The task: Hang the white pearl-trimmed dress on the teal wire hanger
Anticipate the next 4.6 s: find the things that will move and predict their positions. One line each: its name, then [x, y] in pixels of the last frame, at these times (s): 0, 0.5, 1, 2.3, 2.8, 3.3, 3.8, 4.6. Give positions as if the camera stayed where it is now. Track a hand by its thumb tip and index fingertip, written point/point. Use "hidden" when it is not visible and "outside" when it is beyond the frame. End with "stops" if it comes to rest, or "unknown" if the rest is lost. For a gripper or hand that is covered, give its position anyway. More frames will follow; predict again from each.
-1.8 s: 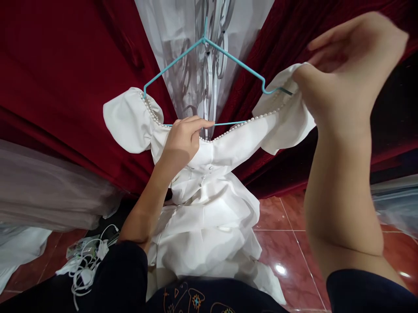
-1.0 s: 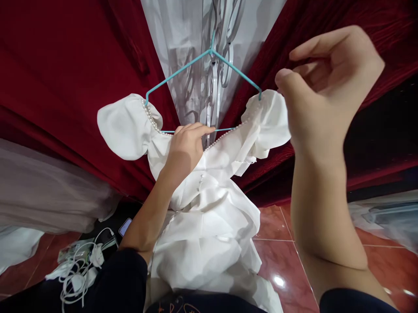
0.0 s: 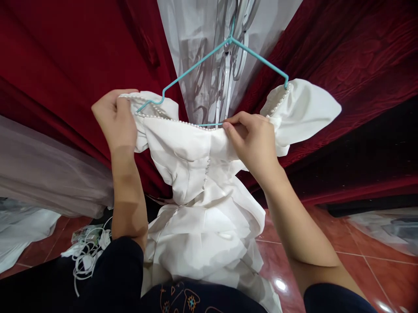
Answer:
white pearl-trimmed dress: [208, 196] [205, 202] [210, 201] [206, 209] [206, 205] [207, 205] [207, 206] [208, 201]
teal wire hanger: [223, 89] [221, 87] [219, 87] [235, 88] [236, 88] [236, 87] [226, 89] [229, 89]
left hand: [126, 95]/[137, 94] [185, 141]/[196, 141] [188, 131]/[200, 128] [156, 132]/[150, 137] [174, 79]/[163, 79] [156, 107]/[159, 101] [136, 98]/[140, 75] [135, 77]/[134, 59]
right hand: [225, 125]/[224, 130] [221, 125]/[220, 126] [270, 104]/[273, 80] [249, 128]/[244, 126] [252, 129]/[246, 128] [252, 129]/[246, 127] [247, 131]/[240, 130] [243, 131]/[238, 131]

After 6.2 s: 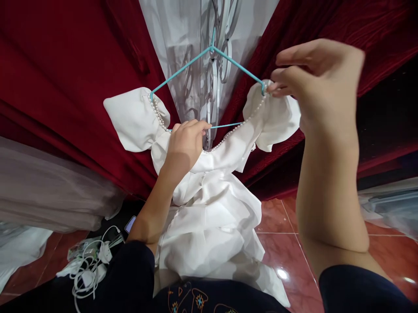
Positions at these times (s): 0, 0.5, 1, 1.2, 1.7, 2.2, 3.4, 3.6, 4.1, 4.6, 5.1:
white pearl-trimmed dress: [209, 196] [210, 196] [208, 197] [207, 195] [212, 208] [208, 200] [211, 206] [211, 204] [209, 201] [209, 203] [211, 201]
teal wire hanger: [210, 91] [213, 91] [216, 90] [213, 91] [208, 92] [214, 89] [224, 89] [228, 89] [227, 90] [225, 90] [222, 88]
left hand: [195, 133]/[211, 132] [201, 130]/[213, 126] [144, 110]/[156, 94] [113, 101]/[117, 96] [180, 147]/[192, 150] [178, 136]/[192, 132] [172, 147]/[178, 141] [143, 139]/[144, 130] [132, 108]/[136, 99] [157, 83]/[149, 67] [206, 127]/[220, 127]

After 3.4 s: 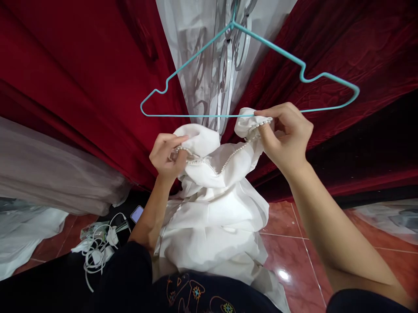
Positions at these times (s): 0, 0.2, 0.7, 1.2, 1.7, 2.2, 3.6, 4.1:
white pearl-trimmed dress: [214, 204] [214, 203] [213, 199] [212, 201] [215, 199] [217, 196] [216, 200] [216, 196]
teal wire hanger: [238, 76] [244, 76] [242, 78] [240, 77] [237, 76] [229, 77] [226, 77] [229, 76]
left hand: [177, 141]/[184, 135] [149, 131]/[150, 121] [139, 98]/[143, 89] [164, 70]/[156, 51] [214, 120]/[231, 121] [211, 126]/[229, 128] [211, 126]/[232, 125] [160, 99]/[160, 83]
right hand: [261, 119]/[256, 120] [267, 120]/[258, 119] [267, 122]/[258, 120] [264, 122]/[256, 121] [269, 132]/[257, 116] [363, 84]/[412, 56] [239, 132]/[229, 121] [245, 126]/[232, 119]

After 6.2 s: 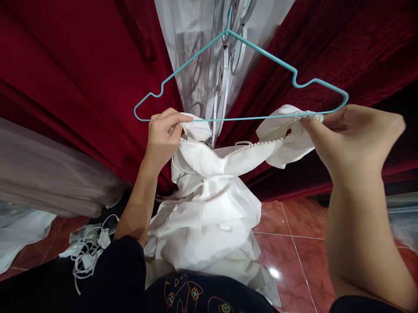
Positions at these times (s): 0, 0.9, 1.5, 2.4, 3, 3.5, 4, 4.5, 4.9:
teal wire hanger: [230, 82] [239, 82] [236, 80] [231, 81] [227, 79] [226, 83] [225, 92] [224, 83] [223, 78]
left hand: [177, 126]/[192, 124] [132, 118]/[133, 122] [179, 82]/[172, 72] [202, 126]/[219, 128] [203, 125]/[219, 127] [208, 126]/[223, 127] [156, 91]/[166, 85] [153, 131]/[148, 132] [192, 124]/[200, 112]
right hand: [302, 128]/[307, 128] [260, 120]/[254, 122] [254, 119]/[248, 123] unknown

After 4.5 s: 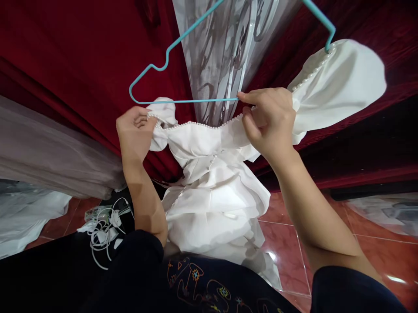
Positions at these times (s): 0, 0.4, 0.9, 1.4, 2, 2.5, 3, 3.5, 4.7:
white pearl-trimmed dress: [216, 183] [218, 185] [218, 182] [222, 190] [219, 190] [216, 189] [217, 189] [218, 182] [216, 182]
teal wire hanger: [243, 50] [242, 43] [240, 45] [256, 48] [258, 46] [258, 46] [261, 45] [247, 48] [251, 43]
left hand: [158, 113]/[153, 115] [202, 104]/[211, 90] [195, 104]/[210, 104] [204, 108]/[221, 104] [137, 101]/[131, 96] [182, 38]/[170, 15] [219, 104]/[236, 103] [215, 109]/[234, 109] [122, 67]/[132, 67]
right hand: [247, 112]/[233, 101] [239, 116]/[231, 98] [361, 60]/[357, 34] [314, 120]/[307, 109] [278, 108]/[269, 101] [277, 108]/[268, 103] [293, 118]/[289, 103] unknown

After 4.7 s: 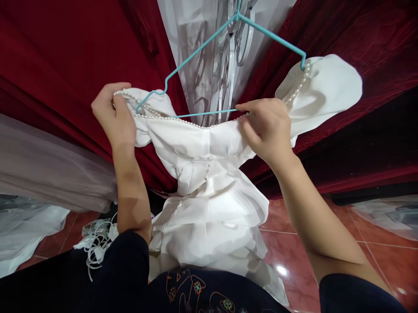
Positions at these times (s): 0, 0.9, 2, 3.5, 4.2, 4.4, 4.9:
left hand: [124, 91]/[133, 90] [192, 123]/[208, 114] [190, 126]/[199, 123] [211, 121]/[232, 118] [209, 119]/[228, 120] [210, 121]/[233, 116] [129, 79]/[138, 78]
right hand: [241, 122]/[232, 114] [260, 107]/[272, 78] [254, 118]/[246, 115] [265, 134]/[259, 115] [301, 69]/[303, 37] [252, 111]/[244, 100] [239, 121]/[229, 112]

